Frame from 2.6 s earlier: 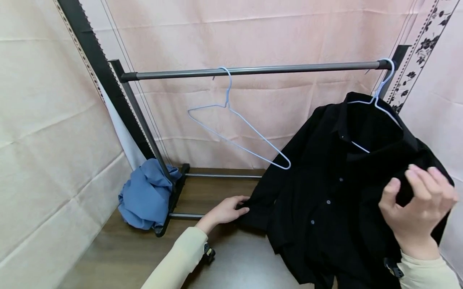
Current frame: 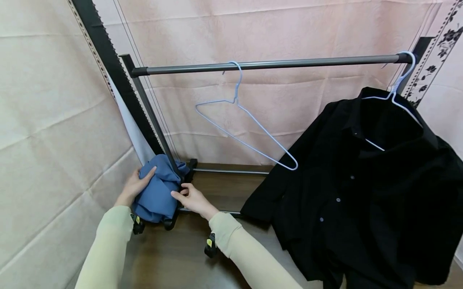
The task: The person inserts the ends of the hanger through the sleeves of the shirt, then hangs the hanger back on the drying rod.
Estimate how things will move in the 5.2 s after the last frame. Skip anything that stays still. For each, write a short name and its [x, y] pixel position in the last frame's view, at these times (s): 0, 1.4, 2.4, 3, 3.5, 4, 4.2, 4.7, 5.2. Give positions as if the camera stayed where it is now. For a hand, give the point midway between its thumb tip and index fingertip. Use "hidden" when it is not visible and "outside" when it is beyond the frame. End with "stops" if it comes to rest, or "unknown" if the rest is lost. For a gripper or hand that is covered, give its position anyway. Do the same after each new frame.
blue button-up shirt: [157, 189] [148, 216] [155, 205] [197, 209] [239, 224] [242, 224] [239, 223] [237, 223] [241, 223]
right hand: [176, 188] [164, 200] [169, 194] [211, 197] unknown

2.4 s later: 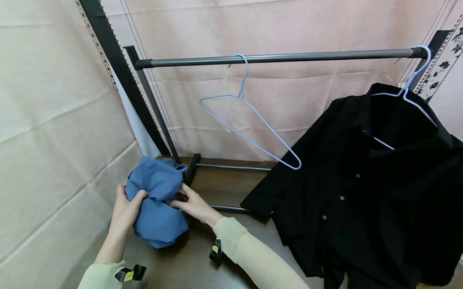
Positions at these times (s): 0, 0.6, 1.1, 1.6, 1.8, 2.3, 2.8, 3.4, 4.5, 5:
blue button-up shirt: [156, 201] [199, 206] [242, 221] [245, 222] [242, 220] [239, 220] [244, 221] [266, 229] [256, 240] [258, 241]
left hand: [138, 185] [193, 189] [245, 213] [236, 208] [215, 195] [213, 205] [209, 198] [223, 216] [236, 214] [233, 214]
right hand: [170, 190] [213, 194] unknown

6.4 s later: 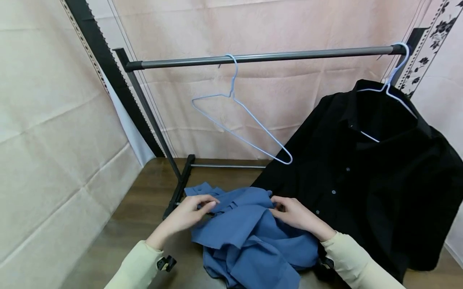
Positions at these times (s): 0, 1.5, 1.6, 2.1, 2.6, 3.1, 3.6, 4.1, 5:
blue button-up shirt: [252, 235] [250, 226] [251, 226] [251, 228] [253, 228] [253, 226] [245, 224] [242, 220] [240, 219]
left hand: [218, 208] [194, 193] [201, 205] [205, 206] [212, 218] [207, 207] [188, 167] [189, 167] [192, 160]
right hand: [267, 210] [317, 181] [311, 178] [256, 181] [251, 186] [247, 176] [241, 188] [259, 167] [263, 132]

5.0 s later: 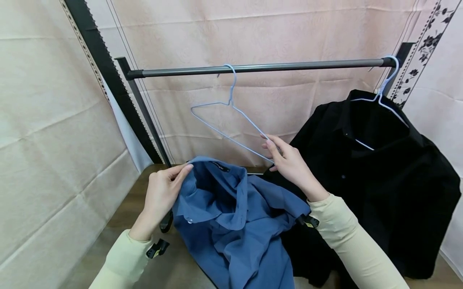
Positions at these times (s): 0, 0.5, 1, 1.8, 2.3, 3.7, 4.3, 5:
blue button-up shirt: [237, 225] [238, 225] [228, 222] [229, 219] [228, 215] [235, 183] [233, 189] [227, 197]
light blue wire hanger: [237, 125] [239, 112] [269, 127] [266, 161] [258, 160] [288, 157] [280, 161] [261, 170]
left hand: [190, 165] [189, 156] [181, 143] [204, 128] [229, 125] [244, 111] [226, 124] [255, 149]
right hand: [261, 139] [275, 135] [315, 152] [314, 177] [304, 180] [318, 189] [312, 192] [303, 196]

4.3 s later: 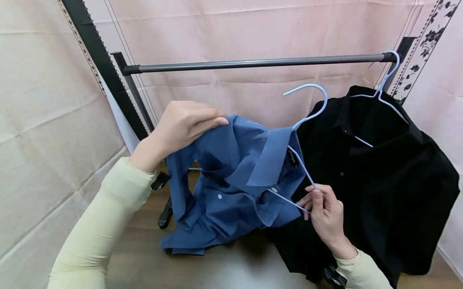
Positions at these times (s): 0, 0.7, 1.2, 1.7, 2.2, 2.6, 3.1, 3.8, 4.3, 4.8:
blue button-up shirt: [230, 186] [225, 194] [221, 196] [221, 188] [224, 186] [230, 186] [229, 187] [223, 190] [230, 196] [239, 201]
light blue wire hanger: [279, 158] [259, 168] [250, 168] [244, 149] [225, 141] [220, 144] [218, 148] [219, 146] [235, 155] [249, 161]
left hand: [223, 121] [252, 146] [253, 150] [238, 134] [220, 121] [214, 124] [210, 131] [216, 130] [229, 144] [243, 151]
right hand: [310, 189] [301, 194] [296, 191] [283, 182] [289, 172] [296, 166] [299, 166] [302, 168] [286, 159] [281, 159]

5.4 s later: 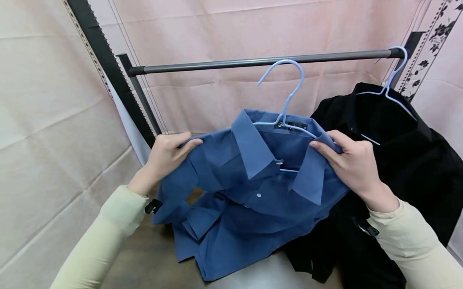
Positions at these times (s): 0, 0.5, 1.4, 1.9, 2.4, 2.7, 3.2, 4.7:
blue button-up shirt: [250, 195] [245, 197] [245, 200] [245, 195] [248, 179] [251, 182] [252, 185] hidden
light blue wire hanger: [276, 144] [263, 144] [262, 148] [258, 138] [250, 103] [249, 105] [244, 116] hidden
left hand: [189, 146] [175, 148] [174, 153] [177, 142] [189, 174] [200, 205] [207, 210] unknown
right hand: [315, 144] [318, 149] [324, 162] [321, 146] [301, 116] [296, 117] [287, 125] unknown

